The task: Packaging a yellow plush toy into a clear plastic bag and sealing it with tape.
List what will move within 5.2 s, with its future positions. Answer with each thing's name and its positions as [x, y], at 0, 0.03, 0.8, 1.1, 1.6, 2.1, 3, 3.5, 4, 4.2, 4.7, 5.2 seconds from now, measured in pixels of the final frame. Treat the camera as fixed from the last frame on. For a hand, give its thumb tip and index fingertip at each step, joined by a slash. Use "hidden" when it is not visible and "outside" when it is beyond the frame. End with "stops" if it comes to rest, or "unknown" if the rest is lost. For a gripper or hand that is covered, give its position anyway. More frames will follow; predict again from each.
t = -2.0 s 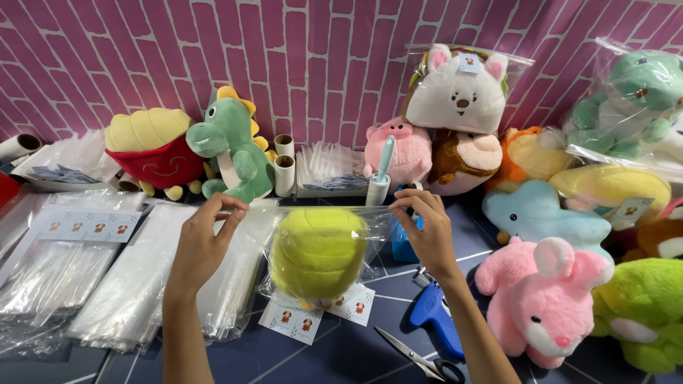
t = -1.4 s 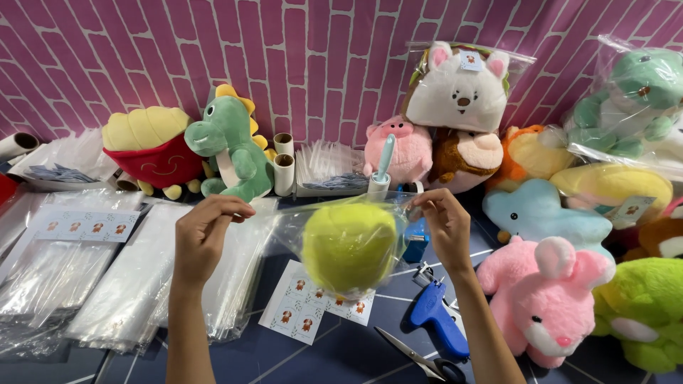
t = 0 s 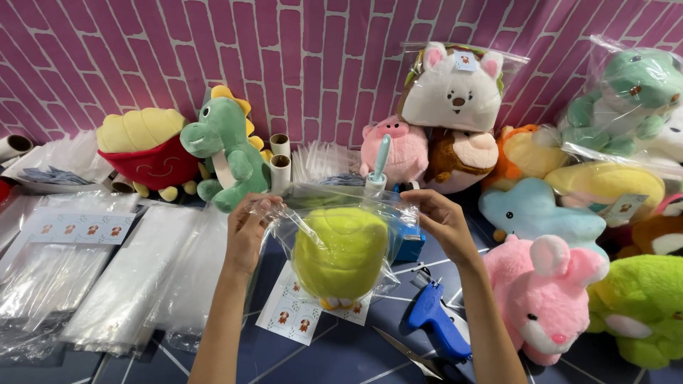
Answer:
yellow plush toy in clear plastic bag: [340, 253] [340, 253] [339, 249] [338, 247] [336, 248] [332, 243] [323, 249] [325, 250] [324, 249] stops
left hand: [267, 198]/[277, 201] [267, 199]/[276, 202] [266, 204]/[266, 195] [266, 201]/[274, 200] [262, 200]/[267, 201] [257, 206]/[260, 203] [246, 219]/[248, 229] [240, 217]/[260, 226] [257, 219]/[264, 210] [254, 216]/[255, 203] [245, 216]/[253, 218] [240, 220]/[250, 226]
right hand: [409, 212]/[402, 194] [410, 210]/[403, 195] [420, 192]/[414, 174] [414, 190]/[401, 190] [395, 195]/[391, 193] [402, 195]/[401, 194] [408, 210]/[403, 214] [416, 199]/[402, 204] [400, 206]/[396, 194] [398, 204]/[396, 188] [403, 200]/[398, 209] [405, 207]/[393, 212]

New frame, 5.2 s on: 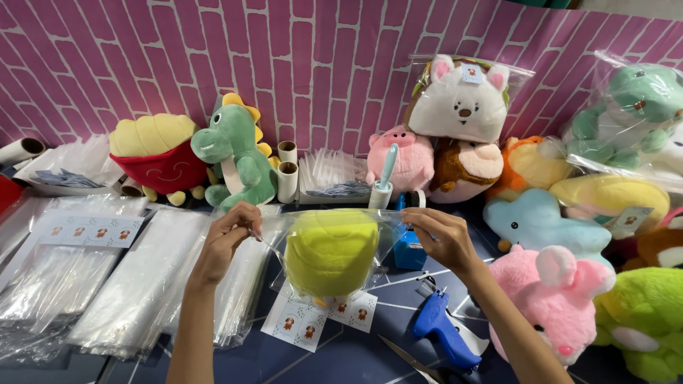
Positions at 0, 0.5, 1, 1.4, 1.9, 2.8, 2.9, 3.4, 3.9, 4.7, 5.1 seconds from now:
yellow plush toy in clear plastic bag: [331, 253] [332, 256] [331, 256] [333, 257] [329, 253] [327, 259] [327, 259] [329, 226] [327, 231] [327, 231] [346, 229]
left hand: [249, 227]/[259, 234] [259, 234]/[264, 227] [253, 229]/[259, 233] [256, 224]/[263, 236] [251, 236]/[260, 236] [259, 232]/[258, 219] [260, 232]/[258, 222] [263, 224]/[258, 216] [255, 226]/[252, 230] [247, 229]/[247, 209] [355, 222]/[359, 193]
right hand: [412, 217]/[400, 222] [411, 220]/[401, 221] [411, 223]/[404, 230] [412, 218]/[406, 230] [401, 227]/[395, 233] [388, 236]/[389, 237] [388, 233]/[390, 236] [398, 210]/[402, 211] [395, 221]/[398, 226] [389, 224]/[392, 224] [390, 225]/[392, 227]

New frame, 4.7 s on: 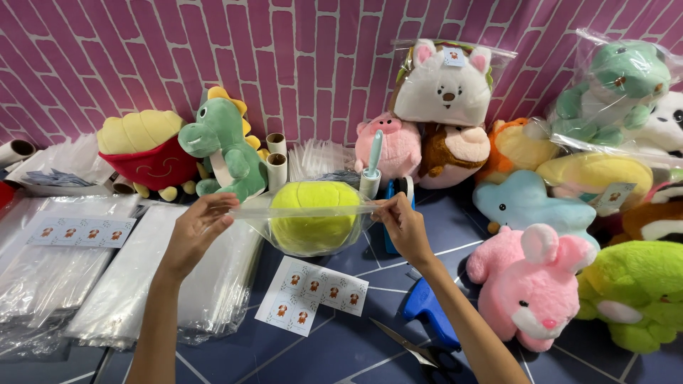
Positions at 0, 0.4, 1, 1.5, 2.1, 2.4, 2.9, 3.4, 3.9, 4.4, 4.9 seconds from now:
yellow plush toy in clear plastic bag: [314, 217] [334, 215] [314, 227] stops
left hand: [234, 217]/[234, 198] [343, 207]/[345, 179] [316, 222]/[317, 209] [333, 236]/[335, 204] [338, 235]/[337, 203] stops
right hand: [375, 208]/[378, 208] [377, 209]/[379, 212] [364, 224]/[366, 225] [376, 226]/[377, 228] [382, 227]/[383, 217] [428, 213]/[432, 200] [409, 221]/[408, 226] [410, 225]/[408, 226] [415, 224]/[414, 227] [409, 231]/[412, 240] [407, 235]/[408, 245]

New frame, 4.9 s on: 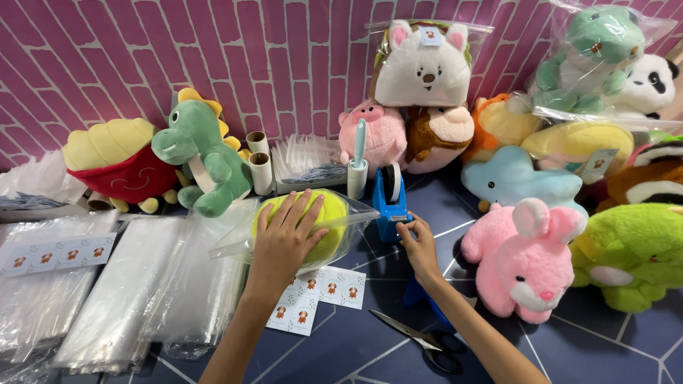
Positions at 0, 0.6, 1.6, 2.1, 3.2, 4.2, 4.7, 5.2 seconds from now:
piece of clear tape: [402, 221] [400, 222] [345, 219] [344, 210] [345, 211] hidden hidden hidden
left hand: [329, 229]/[326, 198] [330, 230]/[325, 199] [329, 230]/[324, 199] [331, 232]/[326, 200] [329, 231]/[325, 200] [285, 238]/[269, 213] [255, 248]/[242, 233] [271, 231]/[252, 218]
right hand: [398, 223]/[401, 232] [395, 229]/[399, 230] [338, 234]/[352, 200] [338, 223]/[351, 193] [338, 228]/[353, 187] [338, 221]/[339, 219] [346, 219]/[347, 218] [353, 191]/[357, 191]

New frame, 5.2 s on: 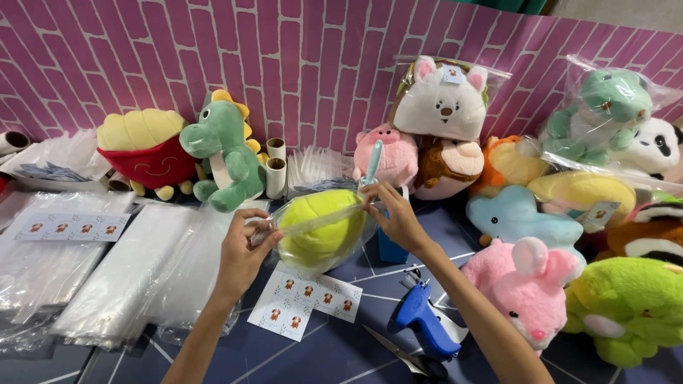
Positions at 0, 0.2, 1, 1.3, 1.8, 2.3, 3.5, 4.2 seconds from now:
yellow plush toy in clear plastic bag: [320, 228] [328, 214] [330, 216] [331, 214] [336, 219] [342, 218] stops
left hand: [282, 233]/[266, 218] [290, 217]/[273, 208] [297, 232]/[307, 217] [302, 234]/[301, 223] [304, 241]/[318, 220] [309, 246]/[334, 232] [317, 257]/[336, 239] [315, 258]/[334, 239]
right hand: [363, 207]/[367, 207] [370, 192]/[372, 192] [330, 236]/[319, 218] [334, 234]/[322, 218] [415, 235]/[421, 219] [406, 229]/[400, 231] [402, 245]/[400, 251] [404, 246]/[408, 253]

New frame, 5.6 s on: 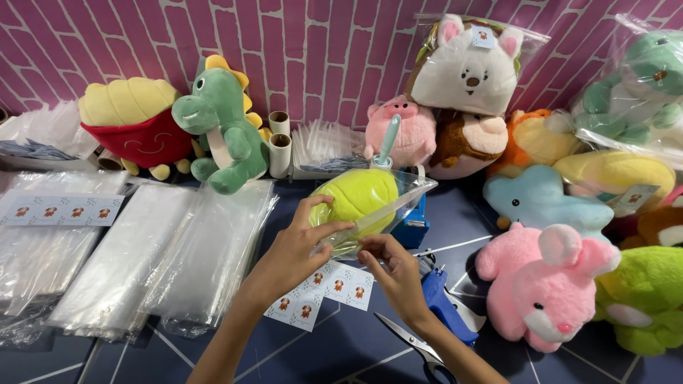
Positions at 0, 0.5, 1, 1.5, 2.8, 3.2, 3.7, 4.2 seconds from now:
yellow plush toy in clear plastic bag: [357, 208] [352, 207] [354, 207] [355, 205] [358, 209] [361, 218] [360, 224] [370, 221]
notched sheet of bear stickers: [313, 291] [313, 291] [313, 291] [313, 291] [313, 291] [313, 291] [333, 301] [333, 303]
piece of clear tape: [360, 246] [363, 226] [363, 219] [362, 213] hidden hidden hidden hidden
left hand: [330, 248]/[353, 229] [329, 247]/[352, 228] [329, 253]/[350, 229] [328, 253]/[350, 231] [331, 248]/[349, 227] [332, 225]/[344, 207] [349, 238]/[339, 201] [316, 208]/[329, 182]
right hand: [361, 257]/[359, 244] [350, 251]/[374, 207] [348, 242]/[375, 197] [344, 236]/[371, 191] [385, 239]/[390, 224] [386, 254]/[386, 239] [410, 229]/[392, 220] [420, 217]/[395, 218]

